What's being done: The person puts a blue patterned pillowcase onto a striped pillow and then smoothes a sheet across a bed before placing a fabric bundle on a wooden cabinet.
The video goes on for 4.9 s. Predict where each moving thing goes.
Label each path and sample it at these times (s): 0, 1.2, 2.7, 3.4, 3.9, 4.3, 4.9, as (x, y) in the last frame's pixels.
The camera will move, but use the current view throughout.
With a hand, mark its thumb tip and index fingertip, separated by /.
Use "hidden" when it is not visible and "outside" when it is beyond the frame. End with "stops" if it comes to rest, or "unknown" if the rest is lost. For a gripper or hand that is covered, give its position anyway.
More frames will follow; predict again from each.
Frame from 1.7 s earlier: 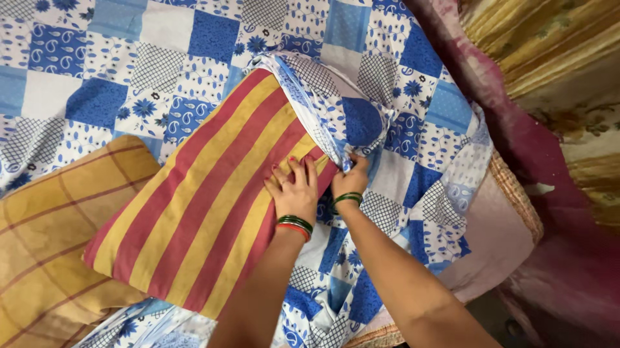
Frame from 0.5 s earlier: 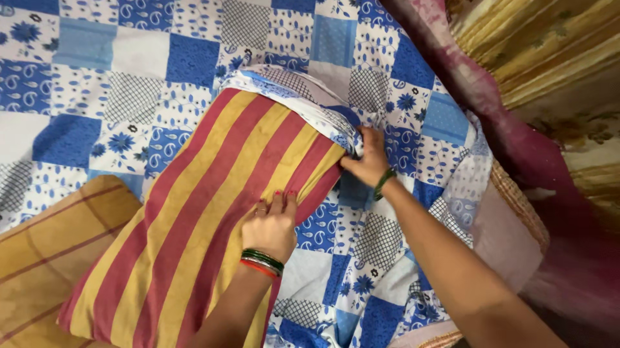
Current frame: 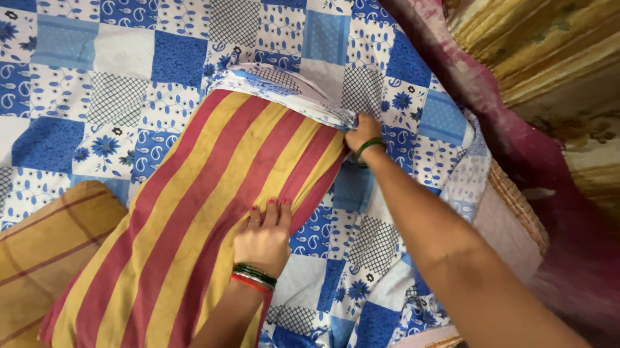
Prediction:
red and yellow striped pillow: (203, 227) (265, 231) outside (72, 250) (113, 314) (154, 340) outside
blue patchwork pillowcase: (291, 94) (450, 138) stops
left hand: (278, 227)/(284, 200) (167, 269)/(135, 284) outside outside outside outside outside
right hand: (352, 127)/(354, 120) (388, 173)/(398, 177) (426, 298)/(434, 261) (221, 167)/(262, 166) (280, 175)/(275, 167) (350, 217)/(325, 200) (529, 274)/(486, 240)

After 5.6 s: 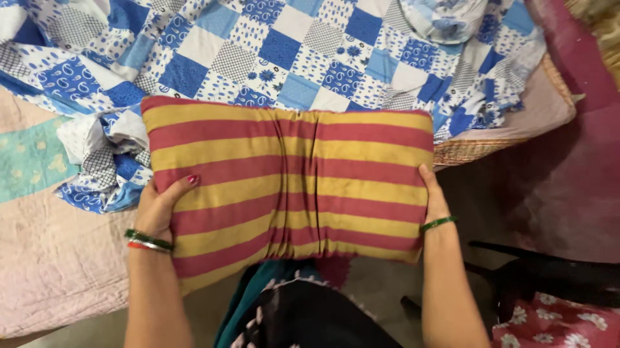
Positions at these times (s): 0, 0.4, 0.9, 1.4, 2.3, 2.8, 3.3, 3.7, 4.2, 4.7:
red and yellow striped pillow: (293, 186) (289, 221) (179, 241) (131, 294) outside outside outside outside outside outside
left hand: (193, 181)/(185, 163) (171, 227)/(165, 204) outside outside outside outside outside unknown
right hand: (422, 166)/(408, 164) (431, 193)/(417, 187) (337, 218)/(333, 199) (289, 283)/(292, 250) outside/(93, 302) outside outside outside outside outside

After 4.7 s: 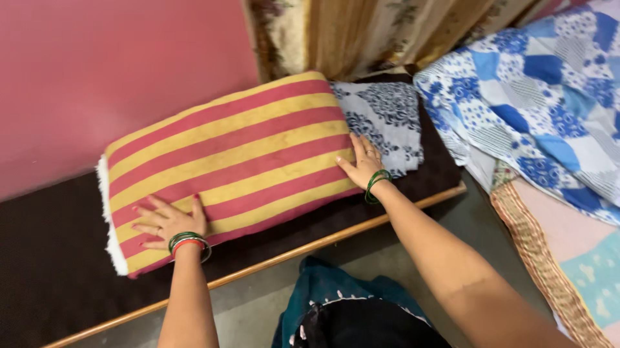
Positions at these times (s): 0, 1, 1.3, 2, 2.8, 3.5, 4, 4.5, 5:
red and yellow striped pillow: (231, 169) (231, 154) (231, 154) (231, 154) (231, 154) hidden hidden hidden hidden
blue patchwork bedsheet: (542, 102) (542, 102) (537, 147) (585, 145) outside outside outside outside outside
left hand: (196, 197)/(146, 196) (446, 173)/(419, 160) (438, 165)/(417, 166) (423, 97)/(433, 102) (509, 145)/(503, 163) (527, 106)/(516, 129) outside/(599, 180) (585, 96)/(536, 130) (605, 110)/(577, 115)
right hand: (338, 159)/(355, 131) (477, 168)/(469, 174) (465, 173)/(453, 180) (499, 149)/(489, 145) (508, 116)/(493, 125) (577, 160)/(556, 160) outside/(600, 102) outside/(608, 140) (582, 133)/(563, 151)

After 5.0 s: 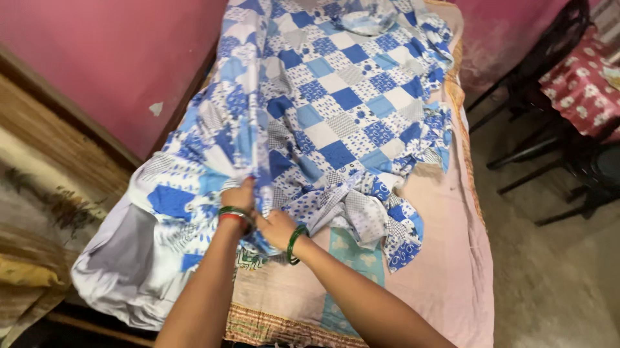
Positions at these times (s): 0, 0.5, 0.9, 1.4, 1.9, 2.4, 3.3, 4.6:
blue patchwork bedsheet: (315, 106) (318, 119) (324, 123) (308, 113) (306, 113) (300, 125) (296, 135) (285, 167)
blue patchwork pillowcase: (368, 17) (368, 17) (368, 17) (368, 17) (368, 17) (358, 44) (339, 65) (321, 98)
left hand: (250, 177)/(245, 186) (268, 223)/(261, 231) (241, 237)/(216, 256) (248, 174)/(243, 178) (263, 207)/(258, 209) (241, 190)/(227, 198) (213, 205)/(218, 224) (245, 225)/(243, 209)
right hand: (254, 214)/(264, 228) (246, 162)/(255, 175) (260, 170)/(262, 180) (255, 212)/(261, 219) (252, 148)/(254, 162) (230, 234)/(234, 239) (230, 230)/(237, 232) (234, 255)/(239, 255)

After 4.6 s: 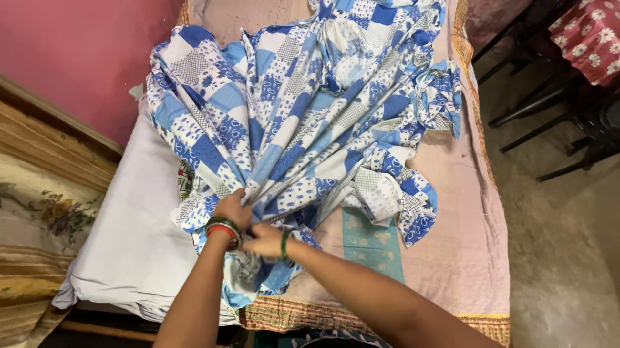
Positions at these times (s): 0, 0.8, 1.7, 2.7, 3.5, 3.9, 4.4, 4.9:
blue patchwork bedsheet: (286, 140) (282, 162) (261, 170) (252, 194) (251, 137) (259, 148) stops
blue patchwork pillowcase: (347, 53) (318, 91) hidden hidden hidden hidden hidden hidden
blue patchwork pillowcase: (392, 200) (392, 200) (392, 200) (347, 211) hidden hidden hidden hidden
left hand: (247, 207)/(242, 189) (263, 206)/(240, 184) (224, 202)/(222, 205) (179, 193)/(178, 183) (268, 181)/(239, 156) (337, 179)/(322, 149) (412, 175)/(400, 145) (426, 199)/(409, 158)
right hand: (238, 241)/(243, 240) (237, 239)/(241, 244) (235, 238)/(236, 235) (276, 197)/(272, 200) (288, 175)/(308, 157) (336, 173)/(361, 152) (408, 175)/(428, 152) (446, 164)/(455, 150)

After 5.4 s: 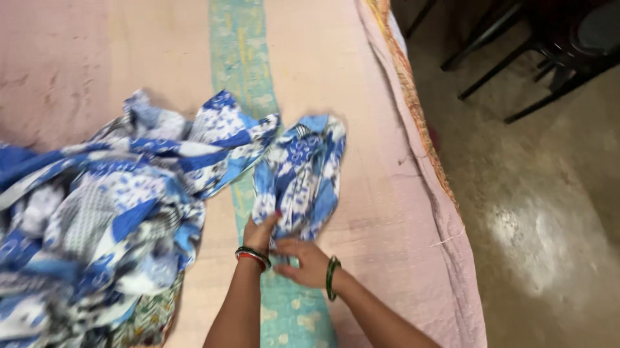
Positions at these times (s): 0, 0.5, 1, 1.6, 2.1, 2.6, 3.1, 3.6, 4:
blue patchwork bedsheet: (107, 217) (107, 217) (107, 230) (171, 220) (121, 231) (116, 259) (115, 262) (113, 280) (116, 274)
blue patchwork pillowcase: (300, 179) (233, 280) (129, 252) hidden hidden hidden hidden hidden hidden
left hand: (275, 215)/(267, 207) (210, 318)/(204, 292) (56, 300)/outside (98, 253)/(72, 251) (96, 271)/(92, 255) (45, 302)/(48, 294) (41, 210)/(55, 197) outside (60, 311)/(56, 307)
right hand: (279, 271)/(273, 253) (245, 272)/(245, 254) (124, 254)/(134, 234) (235, 158)/(285, 152) (100, 221)/(100, 203) (89, 306)/(86, 283) (98, 303)/(102, 280) (113, 305)/(115, 283) (115, 309)/(99, 285)

